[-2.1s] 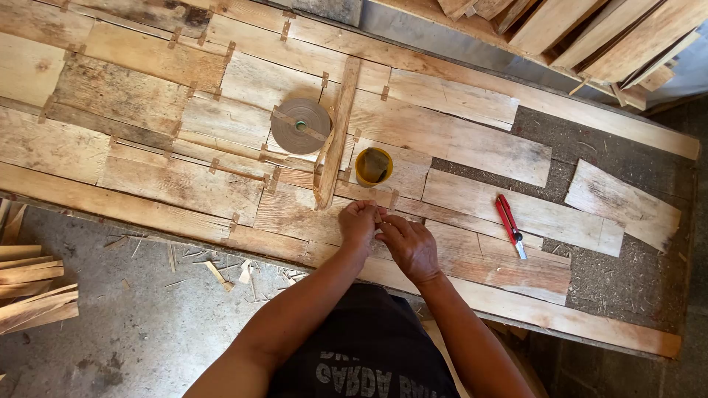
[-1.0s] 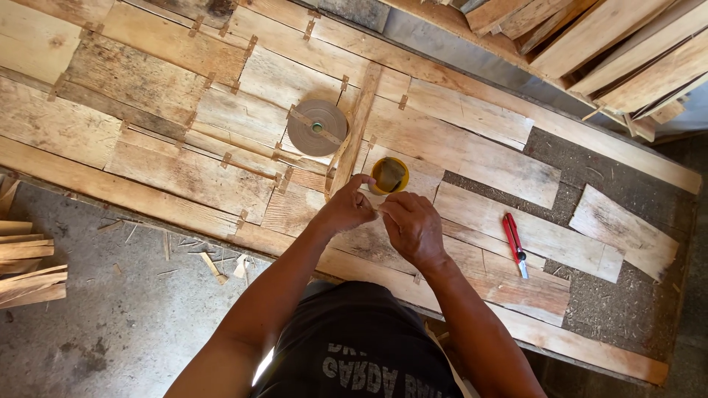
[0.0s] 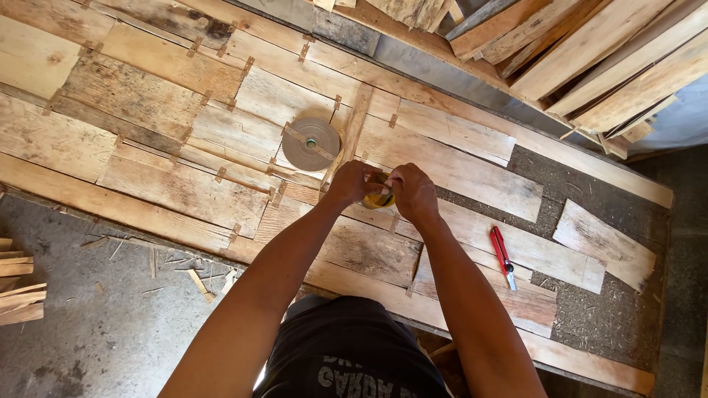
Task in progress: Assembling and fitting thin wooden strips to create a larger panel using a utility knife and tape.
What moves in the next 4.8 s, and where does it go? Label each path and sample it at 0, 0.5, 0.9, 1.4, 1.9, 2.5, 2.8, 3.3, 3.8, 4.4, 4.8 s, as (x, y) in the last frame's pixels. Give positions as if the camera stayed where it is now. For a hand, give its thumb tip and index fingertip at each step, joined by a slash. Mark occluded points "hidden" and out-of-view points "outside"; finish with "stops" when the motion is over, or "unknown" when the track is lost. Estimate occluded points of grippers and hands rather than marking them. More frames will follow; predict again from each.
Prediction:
short strip of brown paper tape: (382, 186) (400, 167) (386, 184) (388, 192) (375, 185) (371, 196) (373, 215) (422, 232) (441, 229) (433, 241) (425, 223)
left hand: (387, 195)/(380, 174) (385, 193)/(380, 174) (387, 170)/(387, 162) (380, 193)/(379, 199) (372, 195)/(372, 201) (370, 205)/(370, 213) (372, 227)/(374, 232) (418, 244)/(419, 247) (439, 255)/(422, 257) (432, 247)/(430, 252) (422, 226)/(424, 230)
right hand: (392, 180)/(393, 181) (419, 157)/(419, 156) (407, 172)/(410, 171) (408, 184)/(397, 174) (404, 173)/(415, 146) (374, 177)/(396, 156) (416, 177)/(418, 176) (432, 222)/(431, 220) (453, 221)/(454, 222) (441, 231)/(442, 231) (429, 213)/(430, 212)

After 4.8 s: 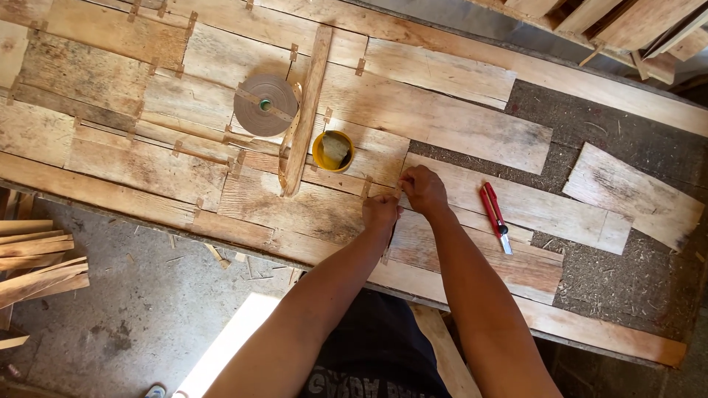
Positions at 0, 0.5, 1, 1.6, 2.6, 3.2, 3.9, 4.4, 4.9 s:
red utility knife: (494, 214) (494, 214) (494, 214) (494, 214) (494, 214) (489, 202) (504, 204) (447, 193) (423, 189)
left hand: (398, 196)/(400, 201) (394, 194)/(396, 200) (395, 188)/(390, 197) (397, 198)/(390, 212) (372, 184)/(388, 196) (391, 192)/(392, 196) stops
right hand: (399, 182)/(402, 180) (401, 178)/(404, 175) (394, 182)/(403, 174) (396, 179)/(405, 175) (397, 179)/(406, 169) (476, 197)/(496, 190) (500, 219)/(500, 209) (448, 205)/(453, 192) (433, 197)/(432, 179)

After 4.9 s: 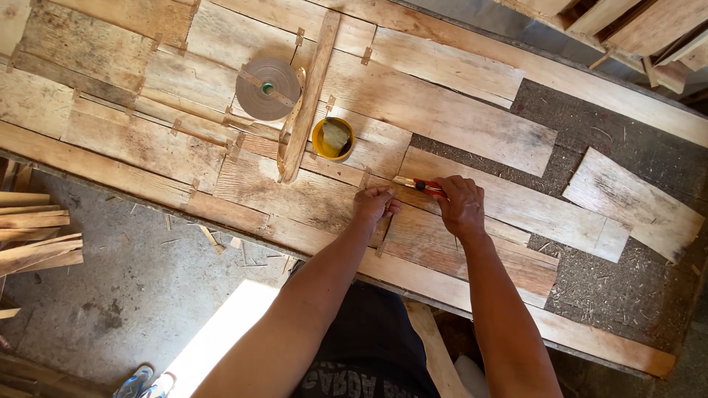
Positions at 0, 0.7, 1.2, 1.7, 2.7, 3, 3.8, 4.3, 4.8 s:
red utility knife: (426, 188) (419, 188) (417, 189) (461, 186) (475, 192) stops
short strip of brown paper tape: (393, 191) (392, 192) (391, 192) (382, 198) (264, 231) (249, 228) (281, 233) (272, 219) (275, 212)
left hand: (391, 190)/(393, 194) (391, 191)/(393, 193) (392, 190)/(393, 192) (381, 193)/(384, 193) (260, 227)/(265, 227) (245, 224)/(250, 226) (281, 240)/(288, 235) (271, 224)/(277, 220) (274, 221)/(274, 222)
right hand: (435, 196)/(435, 179) (430, 199)/(430, 182) (430, 199)/(428, 183) (462, 201)/(467, 186) (362, 210)/(390, 181) (356, 222)/(379, 195) (283, 234)/(284, 231) (272, 213)/(275, 211) (271, 203)/(277, 201)

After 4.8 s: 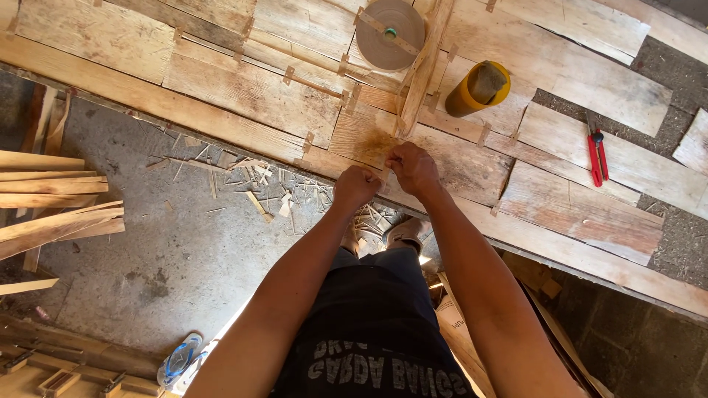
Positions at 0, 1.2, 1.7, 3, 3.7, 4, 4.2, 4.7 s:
short strip of brown paper tape: (385, 174) (384, 174) (387, 178) (387, 174) (400, 171) stops
left hand: (380, 183)/(376, 184) (377, 183)/(367, 182) (386, 192)/(365, 184) (365, 175)/(362, 170) (387, 178)/(374, 175) (437, 205)/(436, 190) (469, 213)/(477, 196) (492, 195)/(496, 160)
right hand: (387, 163)/(391, 161) (385, 167)/(390, 164) (387, 166)/(409, 157) (387, 159)/(407, 153) (489, 207)/(501, 192) (549, 211)/(569, 200) (546, 187)/(561, 176) (505, 142)/(521, 139)

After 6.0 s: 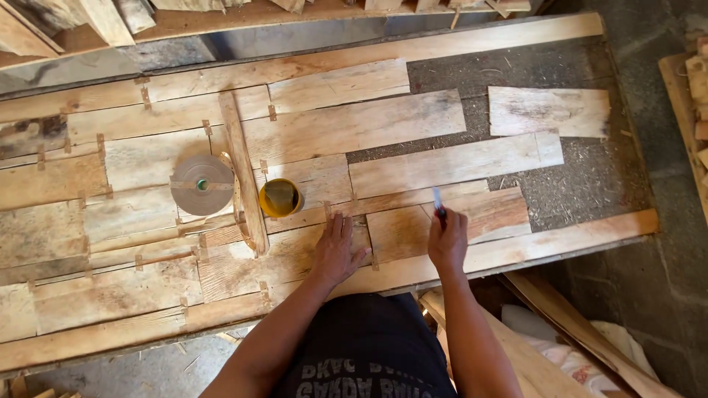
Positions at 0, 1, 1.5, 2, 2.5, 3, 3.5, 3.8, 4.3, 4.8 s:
red utility knife: (440, 212) (490, 178) (481, 175) (486, 172) (544, 156) (543, 159) (557, 199) (551, 210) (499, 200) (422, 217)
left hand: (368, 248)/(346, 216) (425, 227)/(395, 199) (420, 220)/(389, 195) (423, 219)/(397, 193) (421, 219)/(395, 193) (420, 218)/(394, 193) (419, 216)/(385, 196) (423, 219)/(387, 198) (411, 237)/(381, 217) (373, 317)/(372, 321)
right hand: (434, 217)/(441, 209) (479, 185)/(485, 180) (468, 183)/(475, 177) (474, 178)/(480, 174) (533, 163)/(545, 151) (533, 165)/(544, 152) (541, 201)/(557, 194) (535, 214)/(547, 215) (492, 205)/(499, 195) (423, 226)/(416, 210)

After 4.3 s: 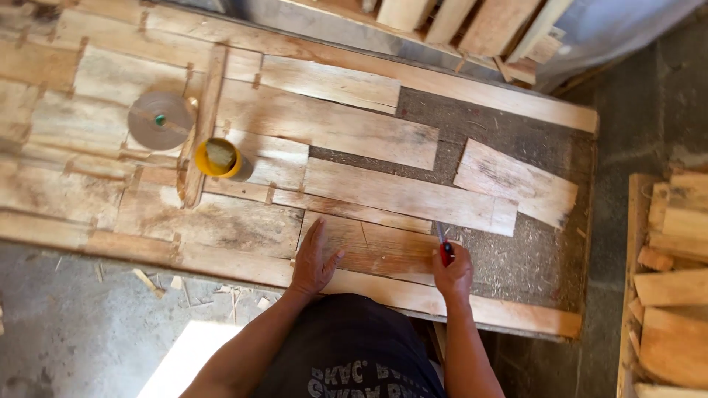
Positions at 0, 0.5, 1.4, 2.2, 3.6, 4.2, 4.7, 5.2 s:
red utility knife: (445, 249) (363, 234) (139, 265) outside hidden hidden hidden (4, 292)
left hand: (341, 250)/(321, 220) (279, 313)/(278, 316) outside outside outside outside outside outside
right hand: (437, 250)/(448, 244) (361, 245)/(361, 227) (143, 272)/(134, 257) outside outside/(9, 286) outside/(0, 289) outside/(7, 289) outside/(14, 287)

